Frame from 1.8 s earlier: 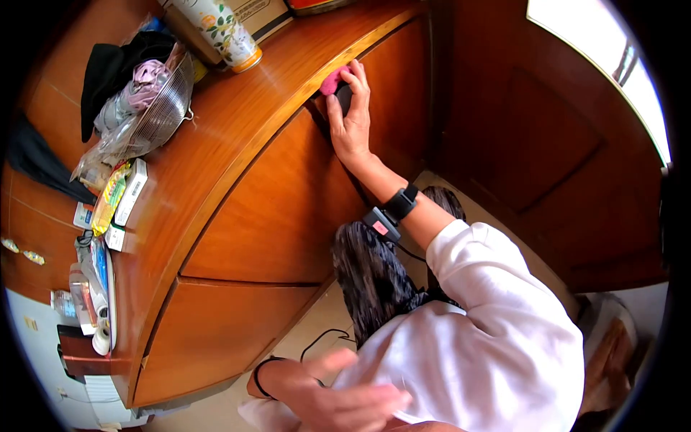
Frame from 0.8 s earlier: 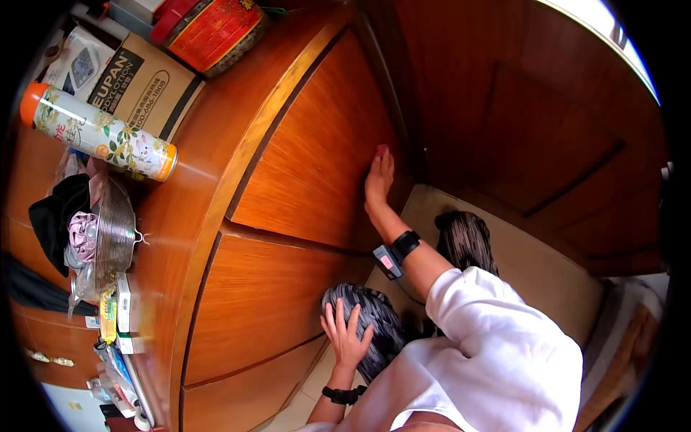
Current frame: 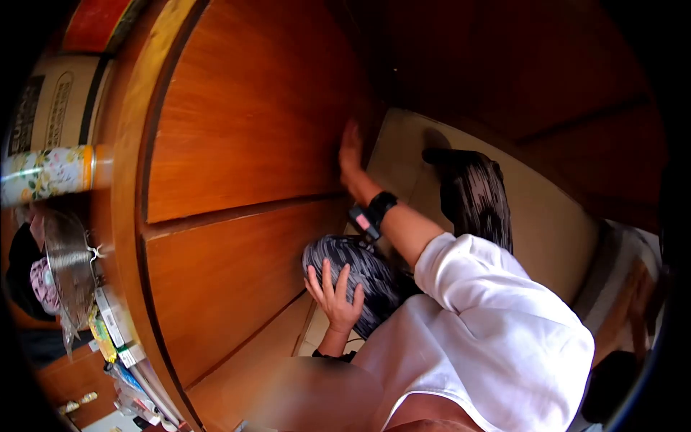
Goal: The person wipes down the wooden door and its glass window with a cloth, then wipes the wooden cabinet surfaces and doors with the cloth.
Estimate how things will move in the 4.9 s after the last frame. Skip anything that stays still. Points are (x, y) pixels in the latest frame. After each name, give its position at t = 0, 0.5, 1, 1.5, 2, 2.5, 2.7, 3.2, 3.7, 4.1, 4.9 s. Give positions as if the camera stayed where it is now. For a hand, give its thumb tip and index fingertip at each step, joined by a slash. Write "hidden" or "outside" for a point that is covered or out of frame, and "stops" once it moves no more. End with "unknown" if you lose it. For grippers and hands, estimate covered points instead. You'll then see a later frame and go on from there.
pink and grey cleaning cloth: (351, 127) (303, 65) (368, 99) (239, 133) (345, 157) (295, 149) (326, 125) (353, 161) (374, 95) (374, 125) (378, 109)
right hand: (344, 127)/(351, 123) (302, 78)/(299, 58) (365, 98)/(365, 99) (227, 169)/(210, 151) (344, 158)/(349, 148) (278, 179)/(274, 153) (317, 141)/(318, 124) (354, 156)/(355, 155) (376, 90)/(379, 83) (375, 116)/(375, 114) (378, 103)/(378, 100)

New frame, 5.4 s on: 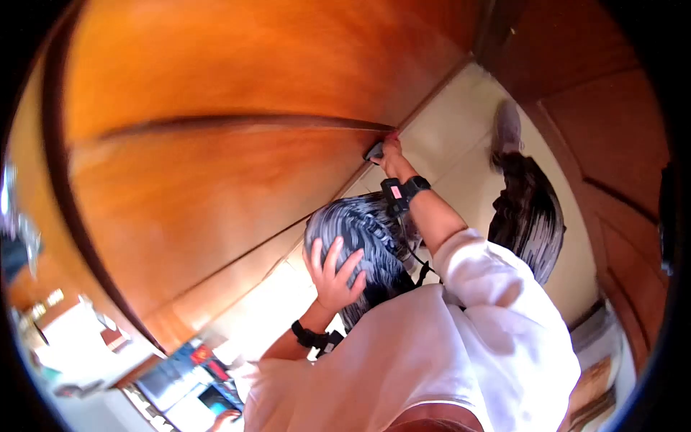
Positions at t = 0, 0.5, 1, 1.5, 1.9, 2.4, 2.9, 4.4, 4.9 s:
pink and grey cleaning cloth: (381, 147) (264, 145) (110, 296) (93, 273) (143, 325) (173, 366) (119, 395) hidden hidden
left hand: (362, 270)/(360, 253) (366, 287)/(362, 271) (373, 300)/(373, 294) (281, 307)/(262, 299) (199, 353)/(178, 347) (187, 393)/(165, 349) (129, 396)/(126, 401) unknown
right hand: (389, 134)/(384, 137) (241, 137)/(267, 95) (148, 293)/(104, 312) (140, 257)/(71, 285) (172, 329)/(154, 335) (174, 370)/(154, 343) (185, 370)/(172, 340) (372, 224)/(367, 207) (374, 221)/(371, 203)

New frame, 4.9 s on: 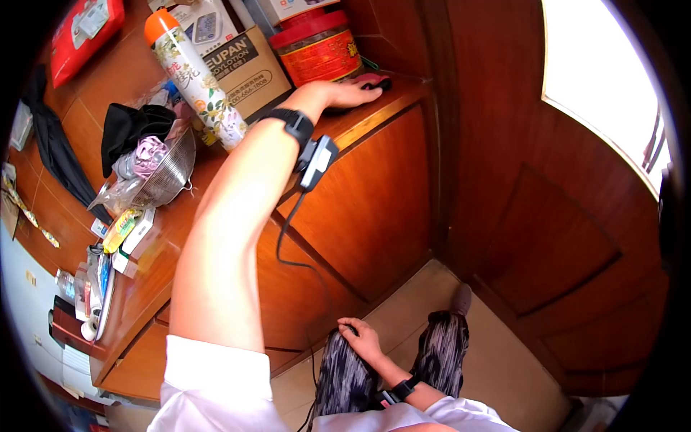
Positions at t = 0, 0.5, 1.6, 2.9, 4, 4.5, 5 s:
pink and grey cleaning cloth: (373, 82) (404, 80) (101, 355) (126, 369) (135, 367) (193, 324) (213, 339)
left hand: (386, 95)/(379, 82) (417, 87)/(408, 73) (103, 359)/(100, 350) (134, 361)/(122, 359) (147, 359)/(133, 358) (221, 346)/(202, 331) (246, 354)/(229, 340)
right hand: (343, 326)/(343, 320) (341, 327)/(342, 322) (346, 323)/(341, 326) (327, 338)/(323, 327) (131, 349)/(108, 334) (132, 348)/(111, 329) (128, 343)/(118, 334)

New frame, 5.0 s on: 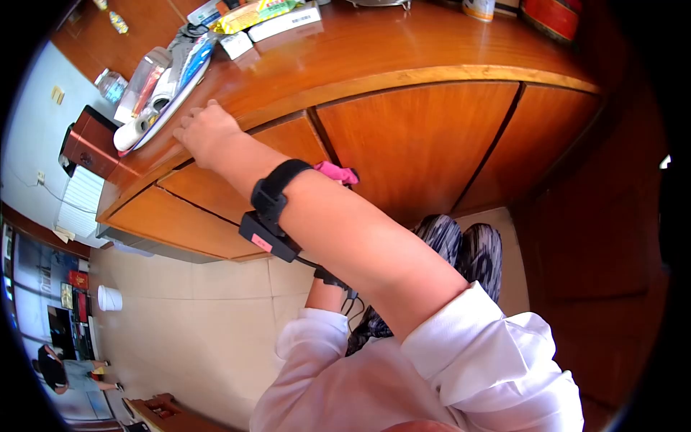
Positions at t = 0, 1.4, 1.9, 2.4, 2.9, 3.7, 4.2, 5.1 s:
pink and grey cleaning cloth: (337, 174) (277, 186) (217, 200) (257, 213) (305, 209) (282, 212) (259, 231) (337, 206)
left hand: (374, 206)/(362, 181) (302, 207)/(300, 186) (246, 202)/(225, 190) (272, 204)/(249, 206) (326, 226)/(315, 204) (301, 222)/(274, 207) (223, 229)/(258, 201) (247, 302)/(238, 293)
right hand: (198, 151)/(185, 135) (212, 157)/(190, 130) (208, 158)/(185, 124) (202, 155)/(180, 122) (203, 157)/(180, 126) (199, 166)/(178, 133) (267, 235)/(246, 218) (353, 219)/(333, 223)

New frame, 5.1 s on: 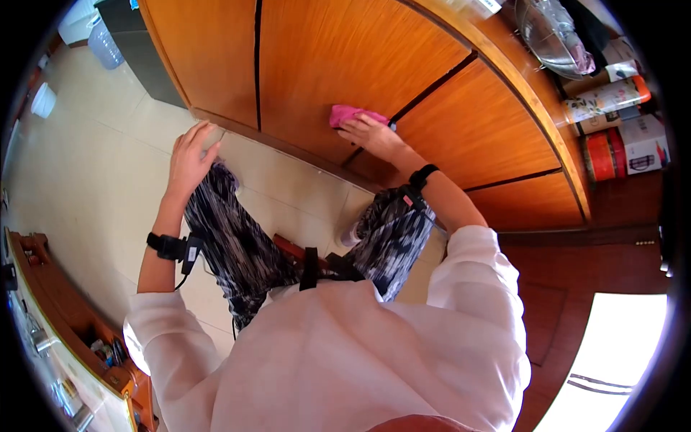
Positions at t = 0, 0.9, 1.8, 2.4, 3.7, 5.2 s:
pink and grey cleaning cloth: (356, 119) (352, 102) (333, 137) (347, 66) (291, 71) (339, 86)
left hand: (216, 143)/(212, 127) (229, 160)/(227, 152) (212, 186)/(212, 182) (205, 186)/(204, 183) stops
right hand: (360, 139)/(342, 129) (367, 125)/(348, 109) (343, 150)/(332, 140) (348, 84)/(333, 69) (302, 87)/(285, 77) (349, 104)/(333, 90)

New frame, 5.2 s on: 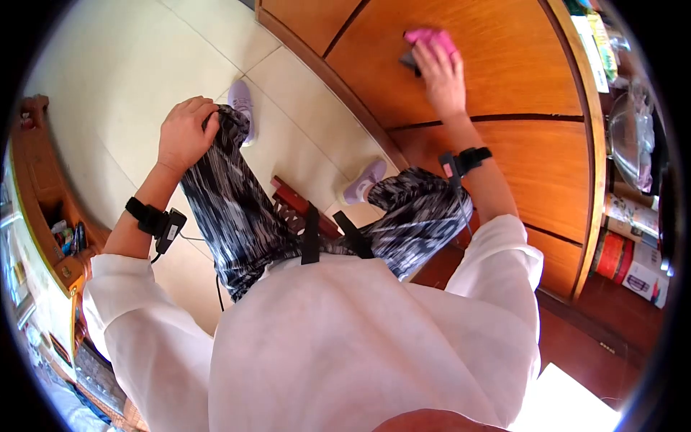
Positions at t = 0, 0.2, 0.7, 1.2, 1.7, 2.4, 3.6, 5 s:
pink and grey cleaning cloth: (428, 48) (393, 78) (370, 18) (371, 98) (562, 88) (459, 145) (334, 54) (570, 150)
left hand: (215, 113)/(214, 107) (216, 112)/(215, 107) (222, 108)/(222, 102) (218, 107)/(220, 102) (219, 105)/(217, 102) (221, 110)/(221, 104) (232, 99)/(237, 91) (232, 104)/(233, 100)
right hand: (430, 73)/(419, 49) (399, 100)/(390, 82) (373, 46)/(364, 25) (379, 116)/(376, 107) (541, 100)/(546, 75) (455, 165)/(455, 144) (339, 72)/(331, 60) (547, 141)/(567, 139)

